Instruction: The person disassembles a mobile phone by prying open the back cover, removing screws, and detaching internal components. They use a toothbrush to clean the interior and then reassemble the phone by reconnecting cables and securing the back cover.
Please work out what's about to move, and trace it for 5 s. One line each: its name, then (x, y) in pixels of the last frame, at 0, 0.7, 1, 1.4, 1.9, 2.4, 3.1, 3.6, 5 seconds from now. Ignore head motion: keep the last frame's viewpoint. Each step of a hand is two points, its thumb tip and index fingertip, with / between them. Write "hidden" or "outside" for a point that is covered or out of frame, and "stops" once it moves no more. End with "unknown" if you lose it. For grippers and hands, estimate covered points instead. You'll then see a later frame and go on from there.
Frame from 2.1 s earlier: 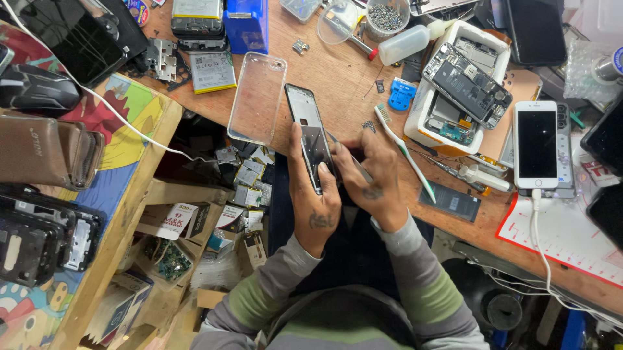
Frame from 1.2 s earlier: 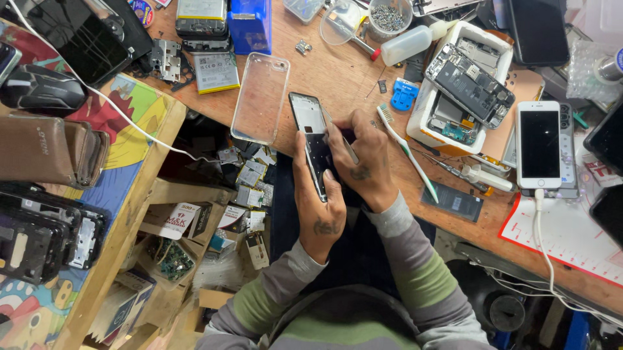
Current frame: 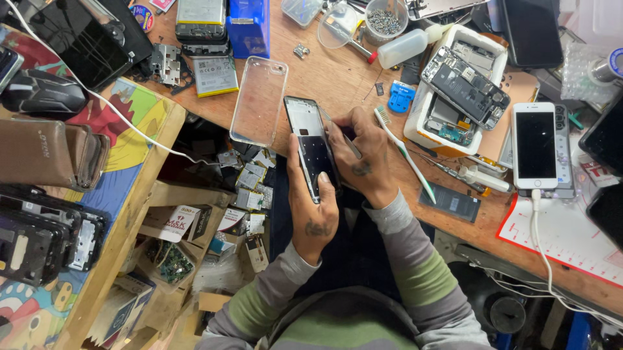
bare phone frame with black panel: (311, 148) (314, 162) (317, 165) (309, 167) (316, 167) (327, 171) (328, 169) (323, 169) (329, 168)
metal tweezers: (347, 141) (361, 162) (361, 153) (373, 145) (362, 166) (350, 166) (351, 157) (345, 178) (347, 186)
left hand: (322, 178)/(294, 137) (309, 193)/(293, 147) (315, 194)/(294, 149) (300, 192)/(287, 146) (311, 197)/(297, 150) (329, 202)/(311, 159) (326, 202)/(310, 155) (323, 202)/(307, 157) (328, 202)/(320, 155)
right hand: (331, 124)/(340, 125) (350, 151)/(355, 154) (351, 146)/(355, 147) (364, 138)/(361, 137) (351, 161)/(354, 159) (341, 161)/(348, 158) (343, 160)/(351, 155) (339, 175)/(344, 169) (338, 184)/(349, 180)

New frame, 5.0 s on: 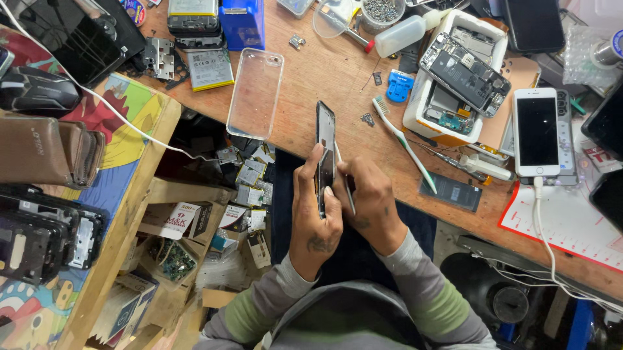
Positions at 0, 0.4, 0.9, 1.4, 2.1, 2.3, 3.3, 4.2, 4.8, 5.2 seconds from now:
bare phone frame with black panel: (325, 158) (325, 158) (325, 160) (324, 158) (324, 158) (324, 158) (323, 155) (323, 155) (313, 153) (301, 141)
metal tweezers: (345, 177) (345, 180) (352, 162) (346, 166) (358, 158) (357, 151) (350, 154) (350, 151) (384, 159) (385, 186)
left hand: (325, 193)/(315, 145) (325, 194)/(315, 145) (327, 193)/(316, 146) (329, 193)/(316, 145) (323, 194)/(312, 143) (322, 194)/(309, 143) (321, 190)/(310, 141) (322, 190)/(310, 141) (312, 184)/(291, 140) (305, 174)/(278, 130)
right hand: (336, 175)/(347, 170) (336, 177)/(344, 172) (343, 154)/(352, 150) (338, 162)/(346, 156) (348, 152)/(356, 150) (347, 148)/(354, 144) (340, 154)/(345, 147) (340, 149)/(347, 142) (366, 156)/(373, 147) (369, 171)/(376, 169)

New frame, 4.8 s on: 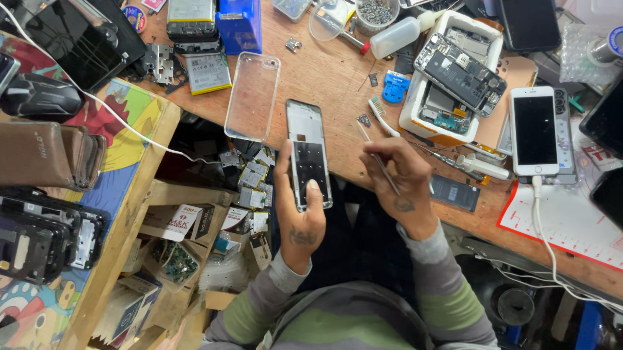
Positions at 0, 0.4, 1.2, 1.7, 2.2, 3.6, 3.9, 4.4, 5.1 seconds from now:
bare phone frame with black panel: (309, 154) (297, 143) (312, 127) (313, 129) (313, 129) (249, 116) (244, 114) (240, 112) (249, 110)
metal tweezers: (379, 158) (381, 186) (392, 179) (402, 204) (437, 195) (375, 163) stops
white and green toothbrush: (400, 141) (400, 141) (400, 141) (400, 141) (400, 141) (382, 141) (344, 217) (368, 145) (340, 130)
left hand: (309, 185)/(287, 142) (301, 174)/(274, 132) (326, 164)/(307, 131) (360, 202)/(353, 175) (347, 187)/(334, 204) (245, 171)/(248, 169) (240, 172)/(243, 170) (239, 170)/(241, 171) (244, 168)/(244, 169)
right hand: (362, 156)/(369, 147) (365, 171)/(373, 169) (371, 173)/(369, 157) (382, 205)/(381, 193) (410, 187)/(415, 174) (394, 163)/(387, 139) (368, 227)/(343, 213) (400, 168)/(373, 142) (359, 156)/(342, 125)

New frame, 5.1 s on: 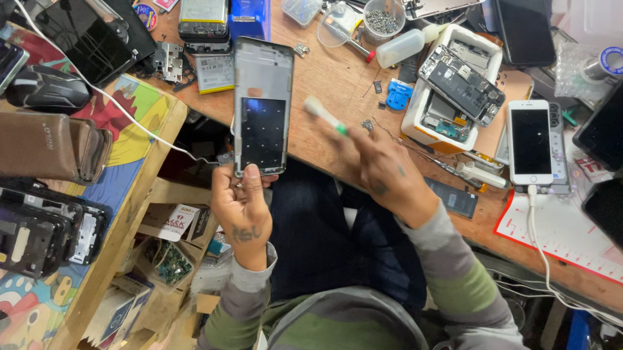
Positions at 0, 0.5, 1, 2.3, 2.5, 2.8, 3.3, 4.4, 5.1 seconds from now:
bare phone frame with black panel: (263, 107) (301, 119) (300, 123) (301, 122) (301, 121) (299, 121) (299, 124) (304, 123) (306, 119)
metal tweezers: (386, 164) (386, 164) (386, 164) (386, 164) (386, 164) (386, 164) hidden (335, 163) (327, 155)
white and green toothbrush: (347, 133) (347, 128) (331, 116) (359, 217) (361, 177) (383, 177) (366, 111) stops
left hand: (253, 165)/(252, 166) (304, 161)/(292, 171) (311, 159)/(298, 163) (310, 155)/(299, 166) (309, 155)/(299, 163) (309, 155)/(299, 164) (311, 156)/(298, 167) (313, 158)/(303, 164) (316, 155)/(308, 164)
right hand: (365, 159)/(350, 128) (364, 153)/(351, 119) (343, 138)/(332, 108) (379, 238)/(359, 210) (375, 198)/(368, 171) (398, 200)/(390, 173) (379, 152)/(380, 126) (338, 177)/(334, 161) (334, 175)/(329, 160)

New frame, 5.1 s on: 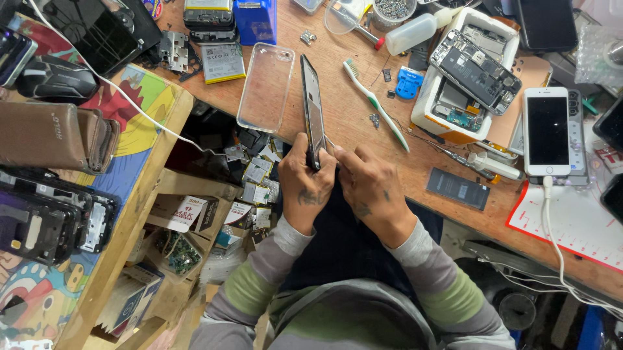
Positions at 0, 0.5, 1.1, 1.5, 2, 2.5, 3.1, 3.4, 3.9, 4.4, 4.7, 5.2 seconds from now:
metal tweezers: (335, 149) (334, 150) (334, 143) (331, 140) (331, 143) (335, 144) (345, 155) (349, 167) (338, 157) (338, 161) (334, 155) (336, 161)
right hand: (342, 169)/(336, 154) (340, 168)/(336, 154) (340, 161)/(334, 145) (337, 164)/(332, 147) (339, 165)/(333, 148) (341, 163)/(338, 151) (343, 162)/(342, 155) (347, 174)/(344, 162) (344, 182)/(339, 166) (344, 184)/(338, 169) (339, 179)/(335, 167) (340, 179)/(337, 169)

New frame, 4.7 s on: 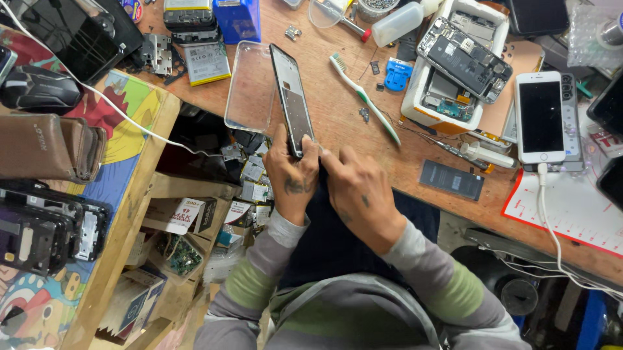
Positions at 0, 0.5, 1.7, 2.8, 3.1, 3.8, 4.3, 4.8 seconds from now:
metal tweezers: (321, 150) (323, 156) (337, 148) (321, 153) (320, 150) (318, 149) (318, 146) (322, 152)
left hand: (309, 137)/(300, 148) (310, 137)/(301, 146) (302, 133)/(298, 137) (303, 130)/(300, 141) (305, 130)/(301, 140) (303, 134)/(297, 122) (305, 133)/(302, 131) (304, 131)/(298, 123)
right hand: (329, 174)/(324, 162) (330, 174)/(327, 164) (343, 164)/(341, 155) (333, 187)/(322, 157) (328, 186)/(322, 156) (324, 183)/(318, 152) (328, 180)/(322, 155) (332, 178)/(323, 154)

